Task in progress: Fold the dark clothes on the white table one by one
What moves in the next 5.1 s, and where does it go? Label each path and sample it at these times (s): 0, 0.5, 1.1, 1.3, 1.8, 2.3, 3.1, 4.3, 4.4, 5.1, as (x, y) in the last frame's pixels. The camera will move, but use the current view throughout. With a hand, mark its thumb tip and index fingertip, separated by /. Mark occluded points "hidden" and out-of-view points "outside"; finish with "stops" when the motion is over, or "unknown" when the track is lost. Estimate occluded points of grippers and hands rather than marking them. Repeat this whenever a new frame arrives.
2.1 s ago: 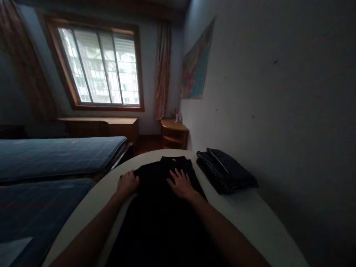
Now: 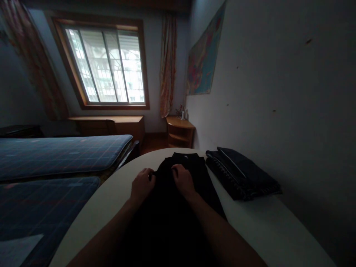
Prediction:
black shirt: (171, 213) (174, 213) (171, 213) (170, 211) (168, 206) (168, 206) (167, 207) (173, 213) stops
left hand: (153, 175)/(155, 173) (167, 195)/(167, 181) (141, 187)/(152, 183) (142, 187)/(152, 184) (147, 185)/(151, 184) (145, 183)/(148, 182) (144, 185)/(149, 179) (147, 188)/(148, 181) (148, 189)/(149, 182) (160, 194)/(167, 193)
right hand: (173, 170)/(171, 169) (187, 167)/(181, 169) (173, 175)/(172, 174) (171, 173)/(171, 169) (166, 161)/(162, 158) (160, 163)/(160, 157) (160, 160)/(156, 156) (179, 173)/(176, 170) (180, 174)/(177, 171) (159, 173)/(165, 162)

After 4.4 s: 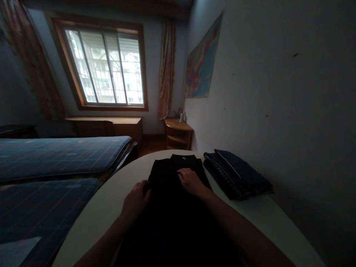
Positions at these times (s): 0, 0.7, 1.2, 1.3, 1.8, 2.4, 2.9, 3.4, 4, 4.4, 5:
black shirt: (172, 214) (174, 214) (181, 213) (183, 213) (185, 213) (189, 216) (189, 215) (183, 209) (181, 215) (182, 221) (185, 223)
left hand: (148, 190)/(149, 183) (160, 195)/(167, 193) (163, 206)/(167, 206) (169, 206)/(172, 207) (171, 232)/(176, 234) (177, 224)/(183, 227) (182, 239)/(190, 246) (169, 218)/(180, 221) (168, 243)/(168, 240) (157, 253)/(165, 258) (174, 242)/(183, 240)
right hand: (179, 175)/(176, 173) (159, 174)/(164, 163) (172, 167)/(173, 164) (174, 165)/(175, 162) (171, 176)/(173, 166) (177, 180)/(178, 170) (177, 186)/(178, 177) (175, 171)/(175, 166) (185, 211)/(182, 201) (189, 230)/(183, 215) (194, 233)/(188, 226)

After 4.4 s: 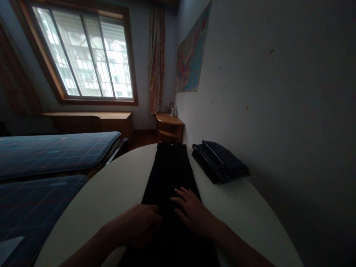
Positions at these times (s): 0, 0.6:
left hand: (146, 233)/(153, 236) (161, 222)/(169, 219)
right hand: (176, 211)/(170, 200) (180, 213)/(175, 208)

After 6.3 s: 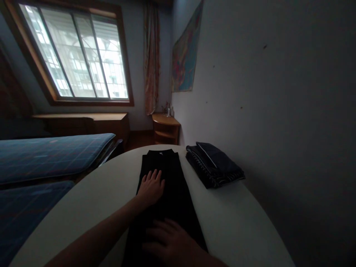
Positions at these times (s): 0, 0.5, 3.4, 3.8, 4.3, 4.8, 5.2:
black shirt: (165, 207) (163, 215) (159, 218) (161, 196) (163, 185) (161, 181) (162, 185)
left hand: (164, 181)/(161, 171) (165, 173)/(163, 165) (116, 260)/(135, 245) (138, 159)/(141, 160) (151, 152)/(151, 153) (156, 196)/(161, 181) (151, 218)/(152, 214)
right hand: outside/(139, 252) (163, 213)/(165, 194) (202, 261)/(190, 249) (182, 159)/(178, 159) (173, 153)/(172, 151) (169, 196)/(165, 186) (175, 214)/(171, 211)

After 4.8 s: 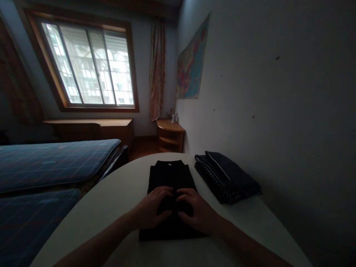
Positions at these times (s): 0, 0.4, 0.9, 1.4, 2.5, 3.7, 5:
black shirt: (172, 196) (173, 199) (171, 230) (170, 249) (171, 252) (170, 245) outside
left hand: (167, 213)/(172, 196) (162, 238)/(163, 234) outside unknown
right hand: (181, 214)/(177, 201) (188, 234)/(184, 231) outside outside (191, 215)/(191, 211) (182, 201)/(183, 197) outside

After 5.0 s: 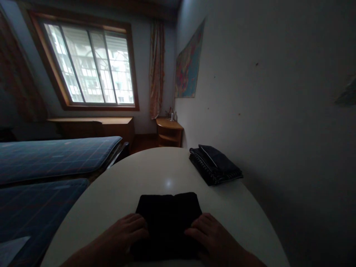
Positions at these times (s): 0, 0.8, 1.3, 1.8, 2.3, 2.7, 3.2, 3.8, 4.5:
black shirt: (169, 225) (171, 226) (175, 227) (191, 221) (205, 167) (215, 151) (214, 156) stops
left hand: (130, 248)/(149, 243) (167, 222)/(166, 198) (167, 223)/(167, 199) (160, 206)/(160, 191) (159, 208)/(156, 193) (158, 208)/(157, 194) (156, 207)/(157, 194) (155, 210)/(158, 194) (156, 212)/(158, 194)
right hand: (203, 248)/(184, 235) (172, 220)/(177, 198) (168, 200)/(171, 194) (193, 202)/(192, 198) (202, 153)/(199, 149) (215, 142)/(216, 141) (206, 151)/(209, 149) (189, 187)/(189, 178) unknown

